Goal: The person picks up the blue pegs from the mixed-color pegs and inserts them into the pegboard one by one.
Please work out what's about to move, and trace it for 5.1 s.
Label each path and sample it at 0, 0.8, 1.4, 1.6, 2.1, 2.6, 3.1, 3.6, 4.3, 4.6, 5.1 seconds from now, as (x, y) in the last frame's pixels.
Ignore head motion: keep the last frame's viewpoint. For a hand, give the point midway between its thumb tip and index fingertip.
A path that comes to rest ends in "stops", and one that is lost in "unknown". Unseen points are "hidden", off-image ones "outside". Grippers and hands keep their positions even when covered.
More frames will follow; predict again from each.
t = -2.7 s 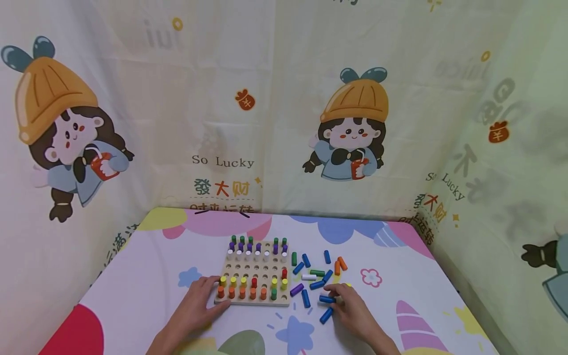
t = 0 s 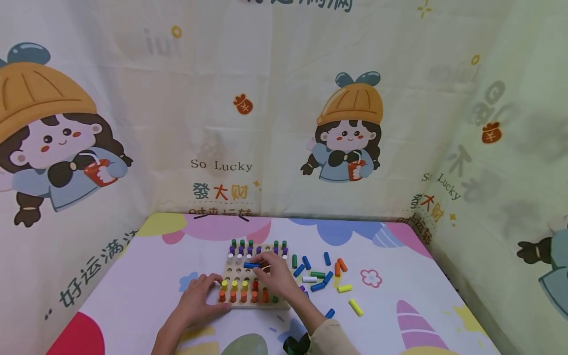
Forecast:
blue peg: (252, 265) (238, 269) (235, 269) (234, 270) (233, 266) stops
right hand: (250, 269) (237, 272) (233, 272) (232, 272) (227, 269) (229, 268) (232, 273) (232, 283) (250, 292) (261, 297) (277, 303)

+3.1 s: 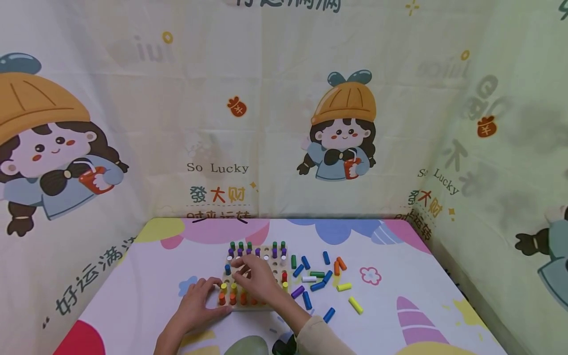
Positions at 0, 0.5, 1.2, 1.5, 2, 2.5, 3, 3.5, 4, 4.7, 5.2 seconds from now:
right hand: (229, 274) (229, 283) (248, 291) (258, 296) (275, 301) (292, 301) (308, 301) (320, 307) (323, 315) stops

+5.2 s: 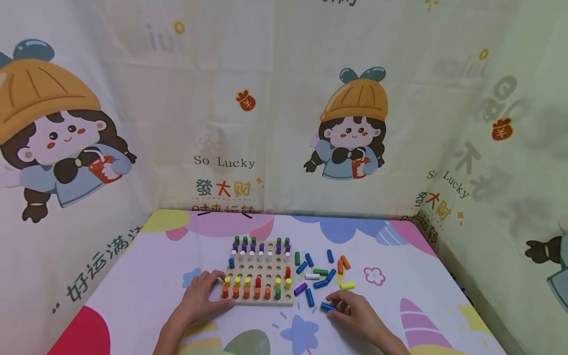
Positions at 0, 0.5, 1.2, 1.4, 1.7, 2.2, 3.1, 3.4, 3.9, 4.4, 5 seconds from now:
blue peg: (329, 307) (319, 299) (307, 287) (303, 285) (297, 280) (287, 273) (270, 266) (267, 264) (260, 263) (254, 264) (247, 265)
right hand: (327, 312) (317, 302) (305, 290) (301, 287) (296, 283) (286, 276) (269, 269) (266, 269) (259, 268) (252, 269) (245, 270)

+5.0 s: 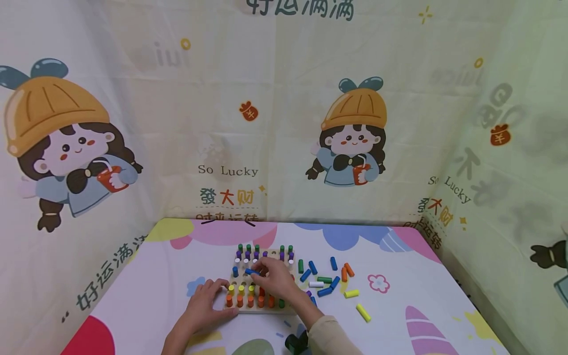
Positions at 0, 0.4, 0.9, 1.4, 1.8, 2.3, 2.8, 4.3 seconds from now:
right hand: (249, 276) (246, 278) (246, 277) (243, 272) (242, 273) (243, 272) (246, 276) (264, 295)

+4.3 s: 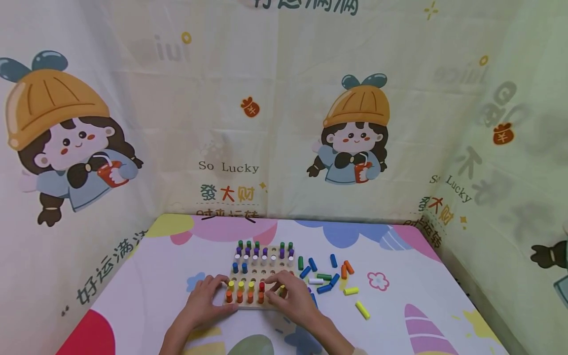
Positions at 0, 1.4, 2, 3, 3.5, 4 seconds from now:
right hand: (264, 292) (304, 294) (309, 303) (313, 306) (316, 304) (312, 298)

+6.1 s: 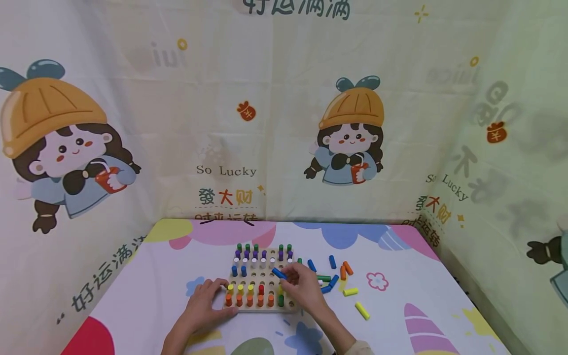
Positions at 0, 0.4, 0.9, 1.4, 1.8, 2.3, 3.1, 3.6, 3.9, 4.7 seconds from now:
blue peg: (280, 274) (273, 271) (267, 271) (263, 272) (259, 273) (258, 274) (256, 269) stops
right hand: (279, 281) (273, 278) (267, 278) (262, 279) (259, 278) (257, 276) (253, 270) (251, 272) (251, 273) (256, 281)

